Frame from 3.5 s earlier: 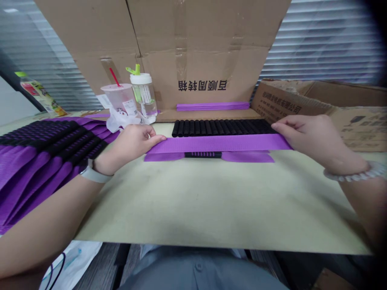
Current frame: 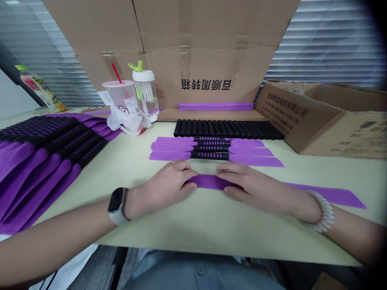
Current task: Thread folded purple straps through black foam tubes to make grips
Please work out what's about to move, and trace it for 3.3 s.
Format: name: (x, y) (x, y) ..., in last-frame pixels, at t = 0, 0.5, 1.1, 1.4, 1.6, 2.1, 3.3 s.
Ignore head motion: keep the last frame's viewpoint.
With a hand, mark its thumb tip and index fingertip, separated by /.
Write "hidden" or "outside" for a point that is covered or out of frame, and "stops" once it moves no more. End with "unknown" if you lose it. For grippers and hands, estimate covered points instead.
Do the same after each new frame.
purple fabric strap: (284, 186) (281, 182) (285, 187) (286, 186) (287, 187) (292, 195) (289, 189)
left hand: (196, 184)/(200, 179) (204, 187)/(209, 187) (208, 189)/(209, 186) (208, 191)/(209, 188) (208, 190)/(208, 191) (211, 192)/(208, 197) (205, 192)/(205, 190)
right hand: (224, 189)/(212, 180) (222, 188)/(217, 188) (222, 189)/(217, 189) (222, 189)/(216, 190) (221, 190)/(217, 192) (223, 190)/(222, 197) (221, 193)/(216, 193)

